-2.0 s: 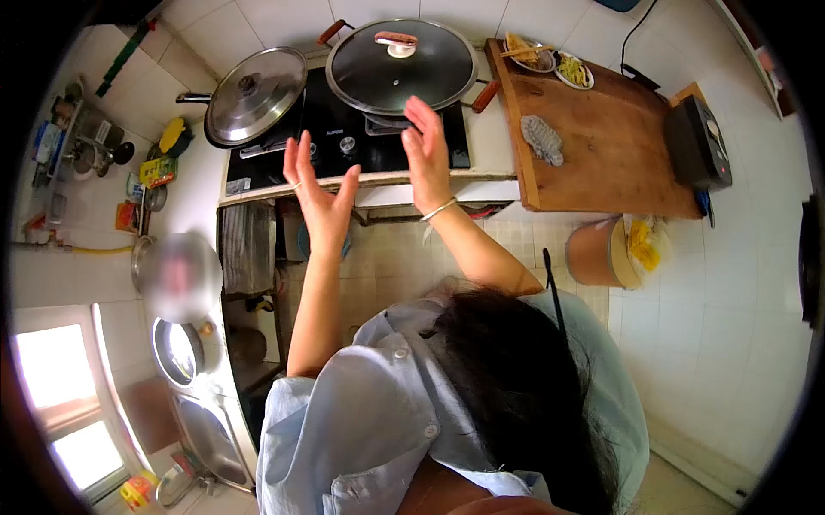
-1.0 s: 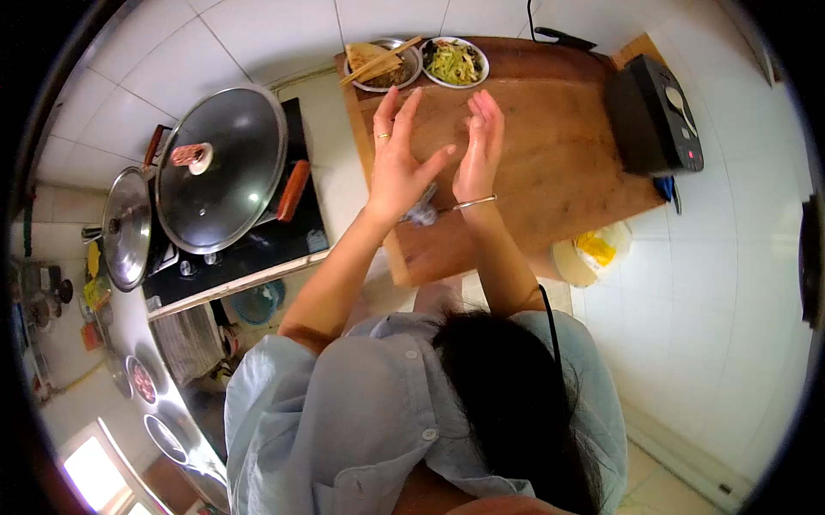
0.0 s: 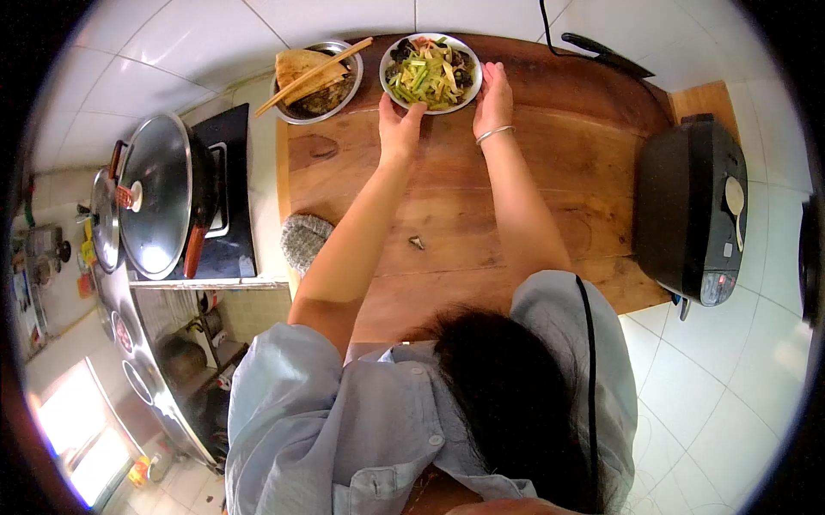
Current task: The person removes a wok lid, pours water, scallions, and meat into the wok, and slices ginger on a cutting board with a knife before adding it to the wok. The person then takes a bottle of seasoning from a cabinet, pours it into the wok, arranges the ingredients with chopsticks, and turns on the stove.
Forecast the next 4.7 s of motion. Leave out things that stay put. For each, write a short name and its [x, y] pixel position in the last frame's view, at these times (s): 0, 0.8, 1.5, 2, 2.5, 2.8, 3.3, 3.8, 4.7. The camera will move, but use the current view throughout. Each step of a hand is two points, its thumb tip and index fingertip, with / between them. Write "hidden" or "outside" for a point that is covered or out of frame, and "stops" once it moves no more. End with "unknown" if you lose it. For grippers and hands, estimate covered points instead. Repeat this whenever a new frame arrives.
white bowl of vegetables: [431, 73] [508, 83] stops
steel bowl with flatbread and chopsticks: [317, 82] [317, 82] [316, 82] [374, 73] [408, 61] stops
glass wok lid: [157, 196] [157, 196] [157, 196] [157, 196] [157, 196] [157, 196] [157, 196] [160, 194] [274, 146]
left hand: [424, 104]/[392, 90] [490, 114]/[456, 93] [294, 118]/[283, 104] [353, 104]/[338, 85] [385, 92]/[374, 78] [313, 136]/[303, 120] [112, 242]/[109, 222] [108, 262]/[106, 247] [196, 243]/[214, 226]
right hand: [499, 64]/[478, 61] [562, 88]/[559, 83] [360, 69]/[358, 67] [427, 72]/[420, 71] [460, 79]/[448, 71] [383, 101]/[371, 104] [118, 202]/[123, 180] [126, 197]/[123, 188] [191, 194]/[181, 194]

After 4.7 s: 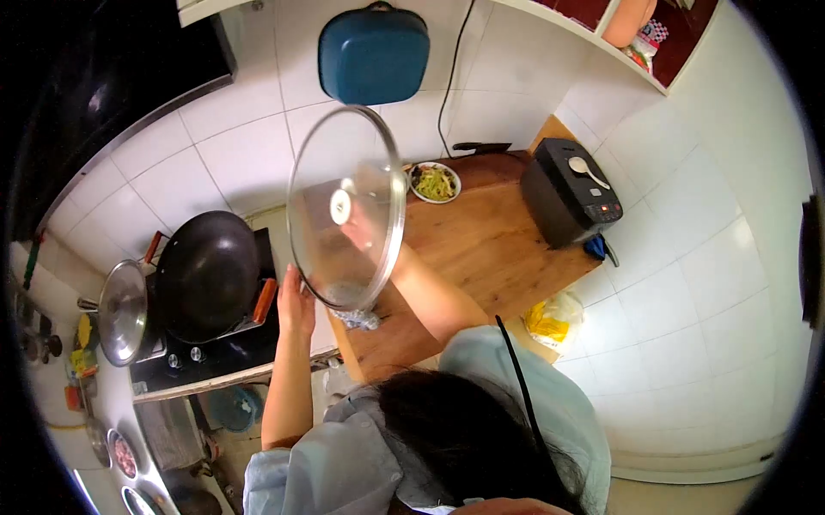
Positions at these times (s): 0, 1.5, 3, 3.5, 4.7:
glass wok lid: [347, 207] [437, 254] hidden hidden hidden
left hand: [289, 270]/[299, 263] [388, 263]/[390, 261] [142, 482]/[139, 484] outside outside
right hand: [346, 192]/[336, 194] [500, 238]/[487, 236] [106, 422]/[103, 416] [130, 491]/[130, 486] [123, 487]/[124, 487]

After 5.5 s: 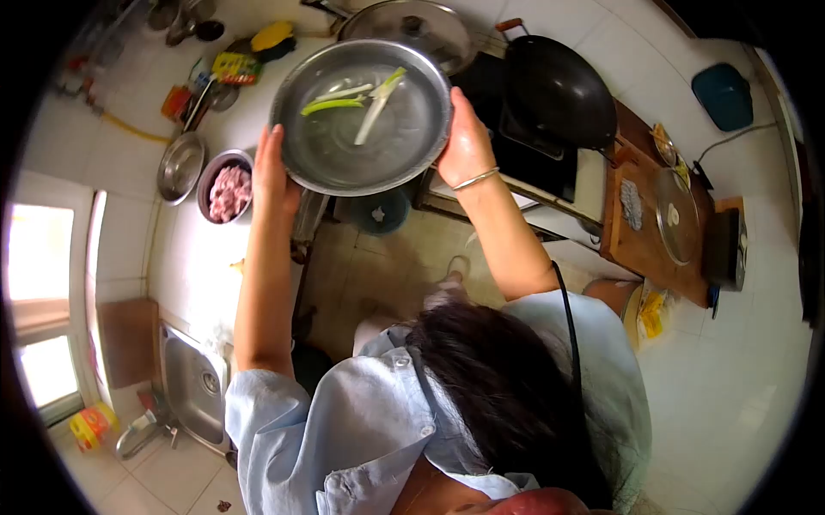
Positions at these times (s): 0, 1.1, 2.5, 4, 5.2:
large steel basin: [362, 117] [549, 91] [560, 68] [336, 100] [196, 379]
scallion pieces: [361, 100] [529, 88] [541, 94] stops
left hand: [276, 131]/[276, 123] [532, 69]/[531, 57] [602, 41]/[593, 35] [287, 164]/[275, 149] [209, 412]/[203, 412]
right hand: [454, 89]/[435, 83] [578, 119]/[574, 110] [549, 101]/[540, 90] [403, 65]/[390, 41] [190, 355]/[194, 355]

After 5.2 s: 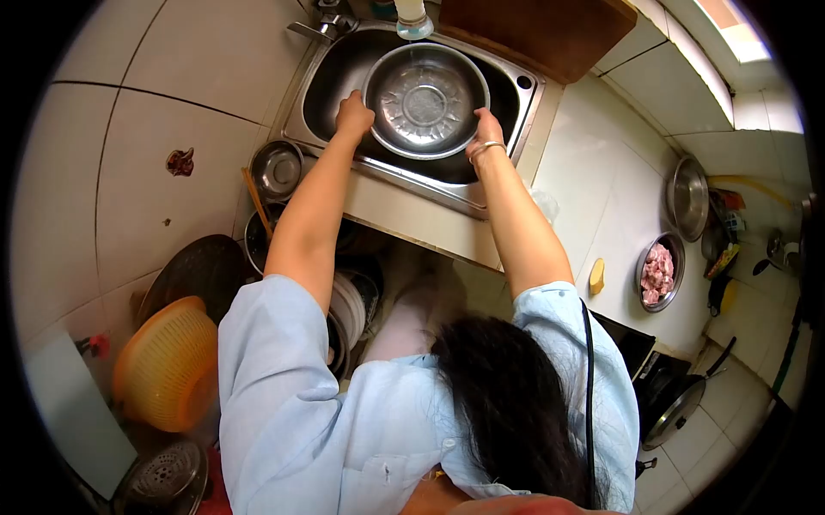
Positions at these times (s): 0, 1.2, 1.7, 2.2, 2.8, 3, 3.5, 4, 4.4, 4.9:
large steel basin: [425, 100] [440, 116] stops
small dark steel bowl: [660, 272] [660, 272] [660, 273] [653, 269] [688, 399] [673, 453] [625, 488] [618, 485] [625, 486] outside
raw meat pieces: [657, 273] [657, 273] [656, 273] [648, 267] [686, 394] [671, 450] [623, 485] [614, 482] stops
left hand: [364, 110]/[360, 95] [696, 282]/[696, 242] [669, 260]/[665, 236] [651, 248]/[653, 239] [707, 375]/[713, 373] [695, 432]/[703, 426] [639, 489]/[643, 488] [626, 495]/[630, 493] [625, 497]/[629, 497] [627, 514]/outside
right hand: [474, 108]/[467, 109] [693, 292]/[692, 279] [682, 303]/[680, 297] [671, 301]/[674, 287] [684, 429]/[686, 424] [663, 484]/[668, 478] [613, 499]/[616, 497] [611, 487]/[614, 481] [607, 489]/[609, 485] [608, 492]/[608, 487]

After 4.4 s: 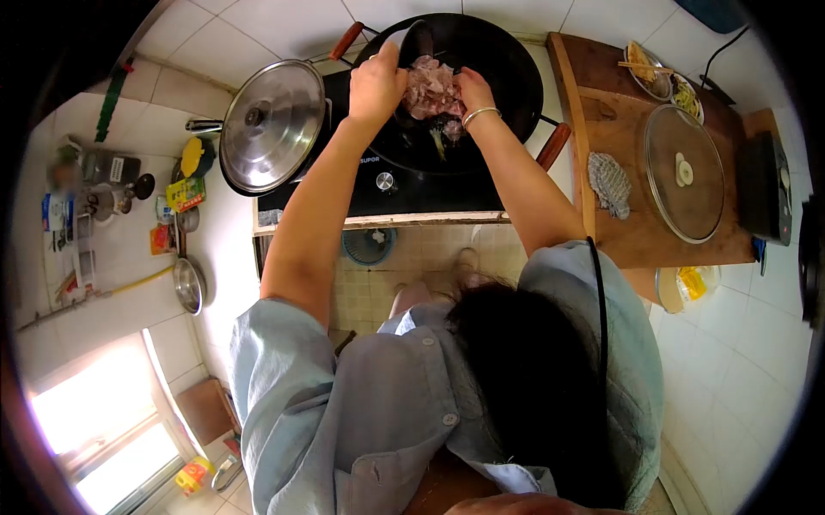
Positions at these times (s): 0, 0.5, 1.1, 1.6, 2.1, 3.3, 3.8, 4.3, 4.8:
small dark steel bowl: [412, 58] [416, 22] [411, 61] [250, 140] [224, 251] stops
piece of ginger: [257, 346] [257, 346] [257, 346] [257, 346] [257, 346] [257, 346] [257, 346] [251, 350] [236, 327]
left hand: [400, 69]/[392, 60] [391, 51]/[395, 42] [359, 74]/[344, 66] [213, 198]/[212, 190] [211, 290]/[208, 286] [213, 288]/[206, 292] [223, 361]/[217, 364] [252, 355]/[254, 354] [241, 332]/[239, 325]
right hand: [456, 75]/[460, 66] [452, 78]/[457, 71] [487, 45]/[462, 42] [274, 80]/[262, 88] [222, 213]/[222, 220] [213, 243]/[212, 226] [220, 338]/[215, 329] [255, 347]/[252, 339] [235, 325]/[238, 323]

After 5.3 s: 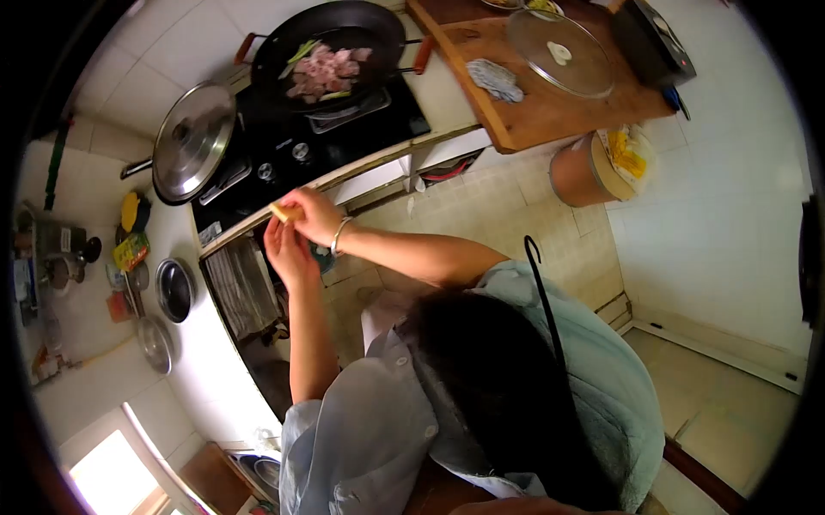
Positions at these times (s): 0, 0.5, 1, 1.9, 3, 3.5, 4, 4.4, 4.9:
piece of ginger: [282, 212] [483, 104] [492, 58] [496, 58] [508, 77] stops
left hand: [287, 223]/[281, 214] [490, 111]/[487, 107] [495, 58]/[491, 57] [496, 62]/[495, 59] [692, 119]/[688, 114] [692, 106]/[690, 104] [680, 93]/[674, 88] [684, 92]/[677, 87] [693, 95]/[690, 94]
right hand: [287, 215]/[286, 206] [497, 115]/[491, 103] [503, 60]/[495, 56] [505, 50]/[498, 47] [692, 131]/[688, 127] [691, 124]/[687, 121] [683, 111]/[678, 109] [683, 109]/[677, 107] [699, 117]/[694, 115]

